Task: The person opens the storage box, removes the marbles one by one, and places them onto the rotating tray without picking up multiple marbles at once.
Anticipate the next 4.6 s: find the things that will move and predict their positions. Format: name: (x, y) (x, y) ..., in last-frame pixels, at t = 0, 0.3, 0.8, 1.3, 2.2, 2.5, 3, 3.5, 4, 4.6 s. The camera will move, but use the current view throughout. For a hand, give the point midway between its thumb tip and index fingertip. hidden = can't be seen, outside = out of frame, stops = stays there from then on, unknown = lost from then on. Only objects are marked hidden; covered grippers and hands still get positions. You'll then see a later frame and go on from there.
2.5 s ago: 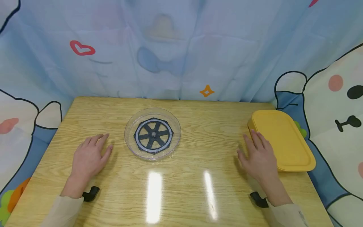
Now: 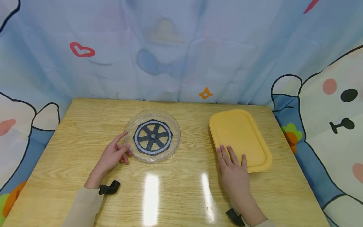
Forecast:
yellow storage box: (216, 143) (206, 143) (202, 142) (223, 145) stops
yellow box lid: (240, 141) (231, 140) (225, 143) (224, 143) (224, 143) (226, 142) (244, 131) (269, 138) (270, 144) (264, 150)
right hand: (227, 156) (219, 155) (214, 156) (214, 157) (215, 158) (219, 155) (260, 139) (309, 141) (306, 148) (297, 155)

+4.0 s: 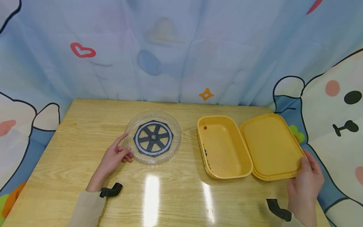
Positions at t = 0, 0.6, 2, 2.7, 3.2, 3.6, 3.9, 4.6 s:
yellow box lid: (272, 146) (265, 152) stops
right hand: (309, 151) (299, 158) (258, 121) (219, 121) (216, 124) (214, 125) (214, 125) (216, 122)

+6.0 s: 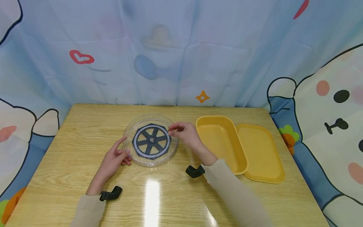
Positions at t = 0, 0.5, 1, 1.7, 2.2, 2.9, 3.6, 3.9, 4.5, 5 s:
red marble: (169, 131) (166, 137) (144, 159) stops
yellow-green glass marble: hidden hidden hidden (202, 144) (202, 144) (202, 143) (202, 134) (203, 128) (187, 126) (169, 136)
right hand: (179, 130) (175, 136) (186, 130) (212, 129) (209, 139) (210, 140) (212, 134) (212, 127) (197, 126) (180, 136)

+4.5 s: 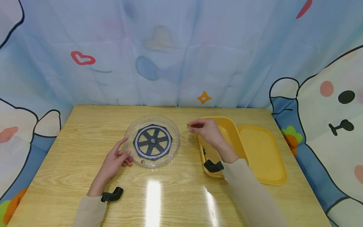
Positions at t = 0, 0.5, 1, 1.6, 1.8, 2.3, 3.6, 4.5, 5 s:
yellow-green glass marble: (188, 127) (170, 137) (163, 141) (168, 155) stops
yellow-green glass marble: hidden hidden hidden hidden hidden (203, 148) (204, 147) (207, 131) (193, 130)
right hand: (198, 127) (181, 137) (174, 140) (191, 130) (201, 127) (215, 132) (212, 144) (217, 131) (203, 129)

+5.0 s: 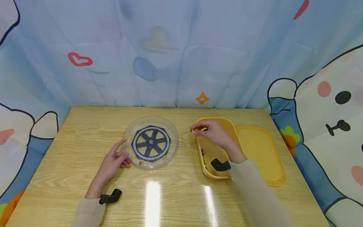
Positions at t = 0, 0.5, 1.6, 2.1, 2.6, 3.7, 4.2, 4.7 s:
yellow-green glass marble: (191, 131) (173, 134) (152, 164) stops
blue marble: (202, 151) (202, 151) (202, 151) (202, 151) (202, 151) (202, 151) (203, 149) (205, 142)
right hand: (201, 130) (184, 135) (178, 137) (193, 128) (210, 130) (211, 148) (212, 147) (215, 141)

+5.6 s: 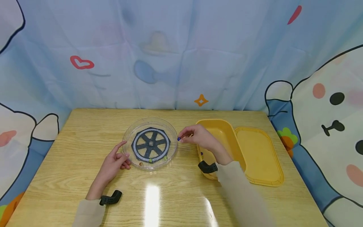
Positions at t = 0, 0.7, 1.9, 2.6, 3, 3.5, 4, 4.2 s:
blue marble: (179, 139) (163, 145) (152, 165) stops
blue marble: (201, 153) (201, 153) (201, 153) (201, 153) (203, 152) (204, 151) (204, 140) (202, 137)
right hand: (189, 139) (174, 145) (211, 133) (212, 151) (211, 151) (212, 149) (213, 140) (212, 137)

